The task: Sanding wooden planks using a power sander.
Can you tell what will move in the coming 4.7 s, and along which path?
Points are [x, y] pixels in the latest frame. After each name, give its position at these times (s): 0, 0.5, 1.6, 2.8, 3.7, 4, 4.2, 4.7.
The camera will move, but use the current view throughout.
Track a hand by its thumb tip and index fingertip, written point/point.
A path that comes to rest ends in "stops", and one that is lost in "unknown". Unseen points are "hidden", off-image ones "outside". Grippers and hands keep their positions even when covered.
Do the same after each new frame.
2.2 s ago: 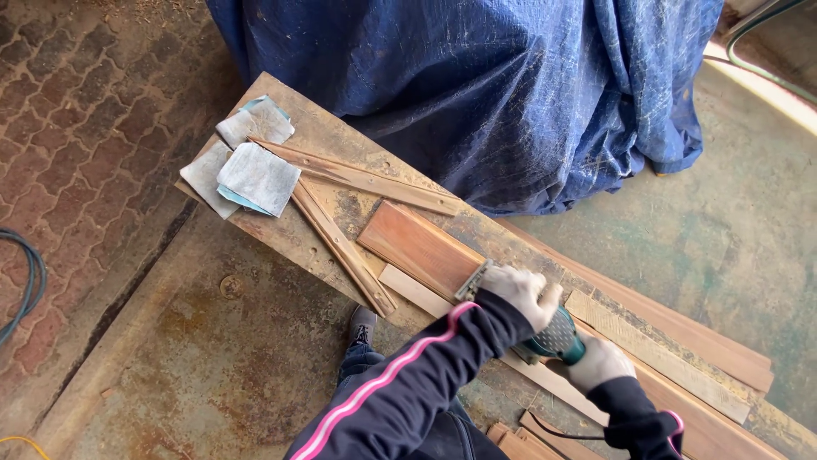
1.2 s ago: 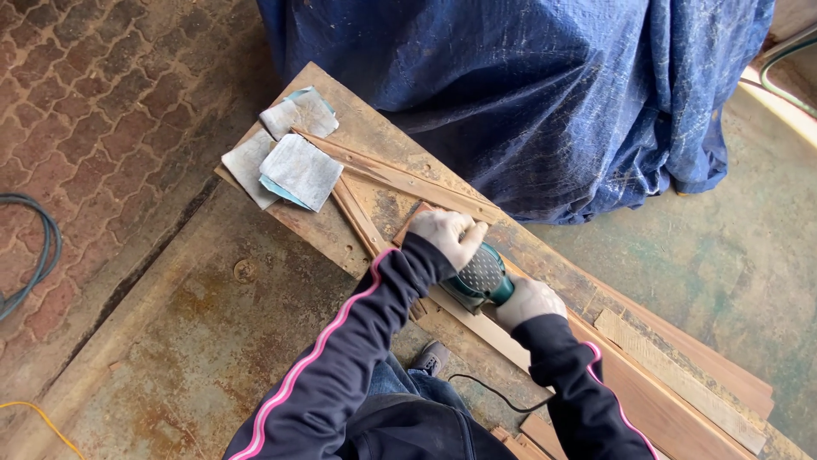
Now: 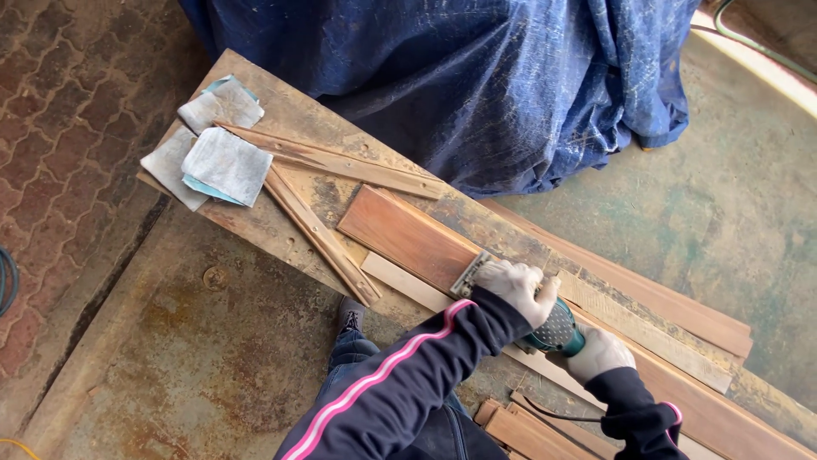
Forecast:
teal power sander: [549, 325] [550, 300] [435, 230] [512, 294] [504, 284] [517, 327] [511, 323] [441, 276]
left hand: [555, 283]/[535, 281] [556, 257]/[535, 257] [433, 178]/[423, 191] [534, 255]/[517, 258] [523, 243]/[506, 246] [528, 291]/[513, 293] [522, 286]/[510, 285] [443, 234]/[434, 237]
right hand: [546, 356]/[566, 347] [553, 333]/[577, 321] [462, 261]/[462, 248] [510, 329]/[526, 318] [503, 316]/[522, 305] [518, 357]/[536, 339] [511, 352]/[530, 332] [453, 306]/[469, 290]

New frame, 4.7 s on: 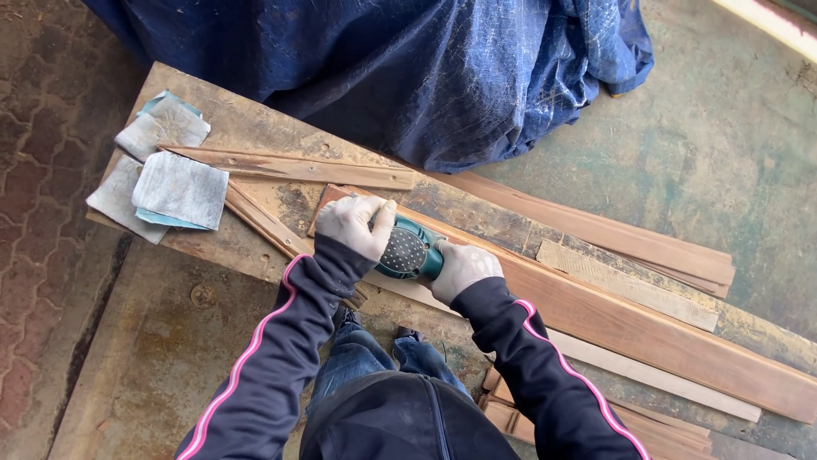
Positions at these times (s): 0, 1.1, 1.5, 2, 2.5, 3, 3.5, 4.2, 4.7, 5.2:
teal power sander: [402, 249] [551, 305] [491, 275] [391, 232] [429, 234] [532, 295] [446, 261] [363, 233] [336, 212] [317, 204]
left hand: [393, 206]/[387, 211] [555, 271]/[534, 268] [484, 235]/[467, 237] [374, 186]/[367, 198] [414, 188]/[405, 199] [530, 254]/[511, 253] [433, 218]/[420, 223] [343, 188]/[340, 199] [314, 160]/[313, 176] [295, 151]/[298, 167]
right hand: [421, 277]/[436, 259] [552, 332]/[565, 309] [502, 301]/[509, 269] [407, 261]/[421, 230] [440, 263]/[458, 243] [538, 322]/[551, 304] [454, 290]/[472, 269] [381, 262]/[399, 239] [356, 241]/[373, 221] [364, 231]/[369, 219]

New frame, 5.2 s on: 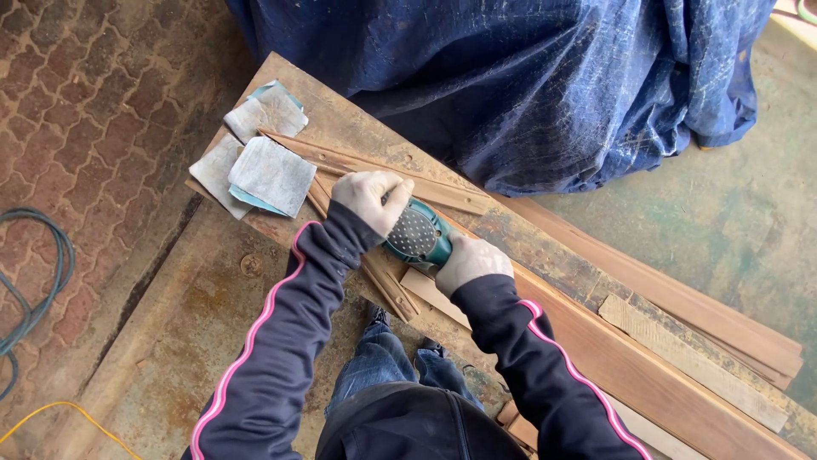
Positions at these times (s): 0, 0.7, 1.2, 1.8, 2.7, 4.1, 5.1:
teal power sander: [412, 233] [428, 242] [421, 233] [421, 227] [477, 264] [589, 333] [476, 284]
left hand: [411, 182]/[405, 194] [428, 192]/[417, 204] [418, 180]/[408, 190] [417, 174]/[408, 182] [471, 211]/[454, 219] [587, 305]/[569, 304] [464, 242]/[450, 250]
right hand: [449, 268]/[454, 256] [440, 275]/[460, 256] [437, 265]/[451, 254] [438, 261]/[449, 245] [481, 295]/[498, 280] [584, 358]/[603, 339] [478, 316]/[497, 292]

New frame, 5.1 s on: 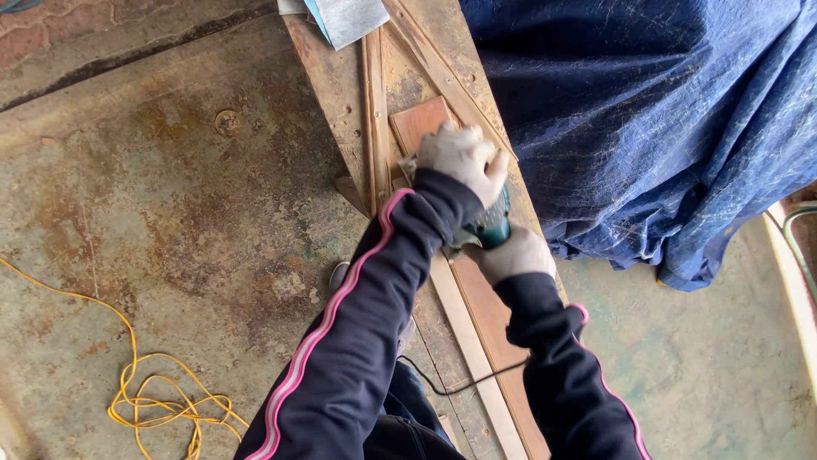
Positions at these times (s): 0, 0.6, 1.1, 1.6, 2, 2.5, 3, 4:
teal power sander: [483, 213] [521, 305] [569, 448] outside [545, 351] [592, 442] [568, 372] [483, 113]
left hand: [503, 154]/[480, 163] [543, 258]/[519, 257] [610, 424]/[569, 403] outside/[576, 443] [584, 312]/[547, 305] [641, 417]/[607, 406] [614, 338]/[576, 330] [516, 48]/[492, 64]
right hand: [463, 247]/[491, 242] [501, 333]/[527, 328] outside outside [528, 378]/[547, 370] [563, 458]/[586, 458] [543, 397]/[568, 392] [472, 169]/[499, 167]

